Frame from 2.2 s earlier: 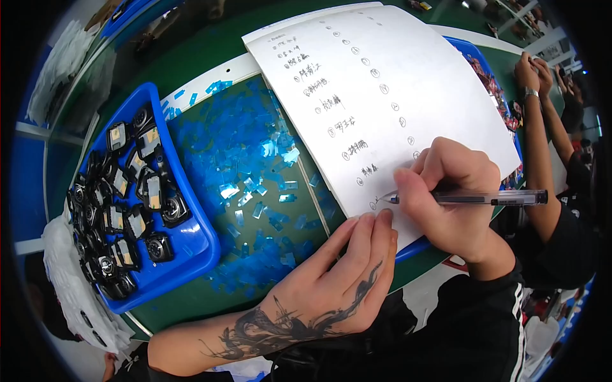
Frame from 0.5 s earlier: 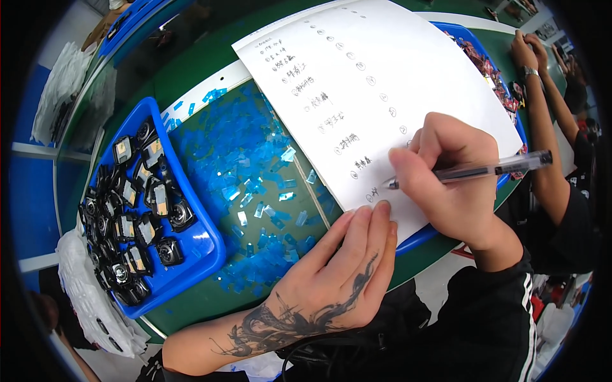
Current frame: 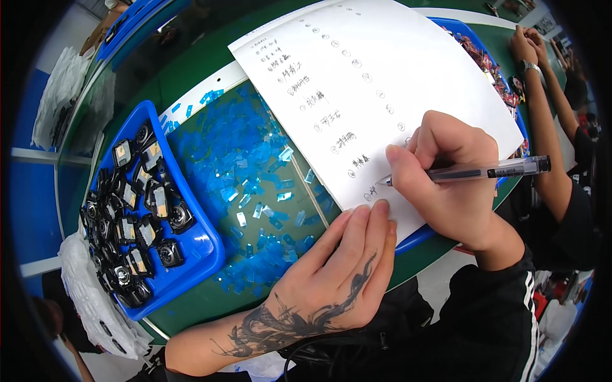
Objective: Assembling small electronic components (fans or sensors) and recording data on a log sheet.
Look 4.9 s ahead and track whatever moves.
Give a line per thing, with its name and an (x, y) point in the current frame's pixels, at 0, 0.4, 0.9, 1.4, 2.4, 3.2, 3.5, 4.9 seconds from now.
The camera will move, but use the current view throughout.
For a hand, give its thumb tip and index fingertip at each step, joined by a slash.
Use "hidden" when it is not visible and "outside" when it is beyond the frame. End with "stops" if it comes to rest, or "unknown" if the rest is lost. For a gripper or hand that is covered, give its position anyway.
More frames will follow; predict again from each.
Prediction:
clear pen with black grip: (465, 174) (463, 174) (462, 175) (464, 175) (468, 171) (484, 129) (551, 153) (461, 63)
right hand: (396, 156)/(431, 172) (395, 159)/(432, 174) (396, 157)/(431, 173) (397, 162)/(431, 176) (402, 161)/(435, 175) (479, 95)/(463, 103) (521, 96)/(528, 86) (457, 66)/(438, 31)

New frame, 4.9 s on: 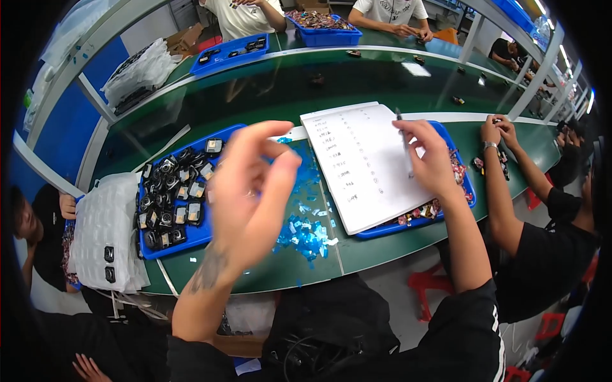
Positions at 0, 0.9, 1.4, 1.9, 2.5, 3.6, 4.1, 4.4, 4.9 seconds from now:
clear pen with black grip: (405, 141) (378, 165) (370, 171) hidden hidden (178, 241) (136, 275) (124, 303) (108, 275)
white log sheet notepad: (368, 164) (360, 162) (363, 160) (368, 159) (383, 161) (278, 144) (65, 240) stops
left hand: (289, 172)/(281, 141) (329, 171)/(316, 161) (331, 164)/(318, 159) (343, 171)/(322, 159) (336, 177)/(316, 150) (159, 238)/(162, 214) (107, 267)/(104, 261) (97, 298)/(88, 289) (131, 294)/(138, 286)
right hand: (405, 143)/(394, 126) (379, 179)/(381, 154) (375, 185)/(377, 158) (413, 142)/(421, 138) (437, 143)/(428, 124) (311, 160)/(315, 103) (208, 163)/(207, 120) (162, 295)/(161, 290) (175, 314)/(183, 315)

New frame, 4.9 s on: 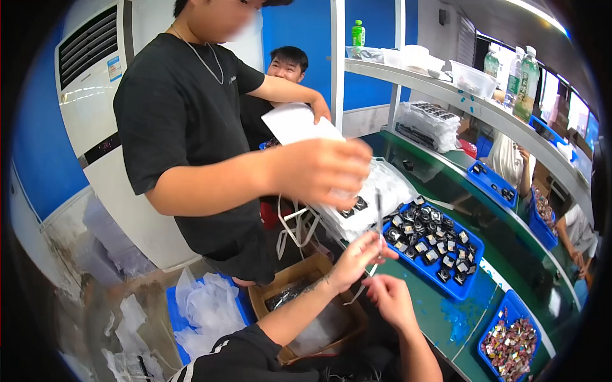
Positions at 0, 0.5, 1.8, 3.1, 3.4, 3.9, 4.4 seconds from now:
left hand: (379, 244)/(385, 247) (342, 225)/(345, 213) (453, 274)/(455, 266) (481, 299)/(480, 297) (477, 307)/(475, 304) (474, 302)/(473, 301) (477, 307)/(474, 305)
right hand: (374, 282)/(369, 287) (494, 343)/(495, 340) (513, 316)/(514, 317) (489, 299)/(490, 303) (488, 303)/(490, 308) (481, 302)/(485, 303) (487, 305)/(489, 307)

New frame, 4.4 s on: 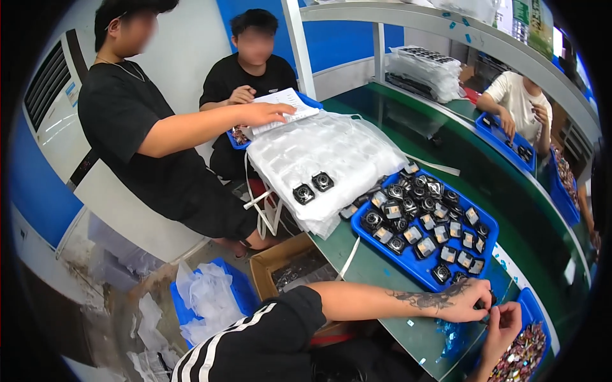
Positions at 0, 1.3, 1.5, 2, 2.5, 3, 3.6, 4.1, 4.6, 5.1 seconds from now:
black plastic device housing: (488, 300) (492, 300) (483, 289) (489, 307) (490, 303) (486, 306) (485, 279) (493, 302) stops
red circuit board with battery: hidden hidden (484, 312) (483, 316) (482, 320) (481, 325) (492, 311) (488, 311) stops
left hand: (483, 314)/(481, 310) (489, 317)/(488, 312) (482, 304)/(480, 303) (484, 317)/(482, 313) (486, 314)/(484, 311) (483, 316)/(480, 320) (481, 290)/(495, 269) (488, 302)/(491, 295) (483, 303)/(494, 293) (481, 307)/(493, 295)
right hand: (497, 309)/(500, 312) (505, 313)/(504, 312) (495, 305)/(494, 299) (499, 314)/(499, 317) (501, 318)/(500, 321) (490, 314)/(496, 302) (496, 309)/(495, 301) (495, 313)/(498, 307) (490, 310)/(494, 308) (488, 310)/(491, 309)

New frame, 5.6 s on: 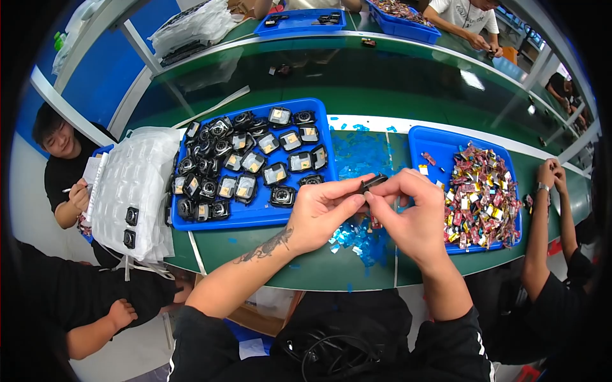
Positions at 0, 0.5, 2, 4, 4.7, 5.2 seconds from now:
black plastic device housing: (373, 183) (359, 167) (356, 182) (360, 110) stops
red circuit board with battery: (372, 212) (372, 187) (356, 198) (355, 107) stops
left hand: (359, 200)/(369, 175) (347, 178)/(350, 152) (359, 197)/(365, 185) (301, 158)/(287, 153) (388, 216)/(385, 197) (381, 198)/(372, 196)
right hand: (373, 197)/(381, 196) (388, 177)/(396, 162) (376, 190)/(380, 178) (424, 104)/(425, 100) (411, 196)/(410, 195) (398, 181)/(398, 184)

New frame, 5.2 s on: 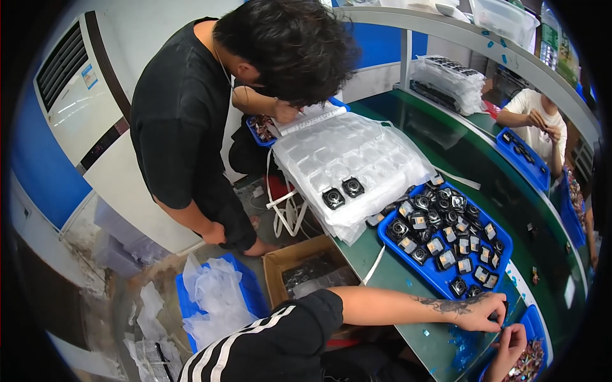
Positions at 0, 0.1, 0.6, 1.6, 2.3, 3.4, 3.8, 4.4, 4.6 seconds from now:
black plastic device housing: (500, 309) (499, 312) (498, 321) (503, 305) (505, 311) (501, 309) (491, 321) (500, 317) (500, 315)
red circuit board with battery: hidden hidden hidden (493, 336) (490, 328) (487, 330) (492, 316) stops
left hand: (494, 331)/(490, 327) (493, 334)/(489, 329) (488, 342)/(487, 336) (495, 313)/(511, 293) (492, 321)/(509, 304) (492, 318)/(504, 314) (489, 323)/(489, 324) (490, 323)/(505, 313) (492, 322)/(507, 309)
right hand: (506, 329)/(504, 331) (507, 328)/(504, 331) (503, 335)/(497, 339) (504, 325)/(508, 316) (502, 318)/(504, 316) (503, 325)/(501, 324) (503, 325)/(498, 326) (495, 324)/(510, 316) (495, 322)/(512, 313)

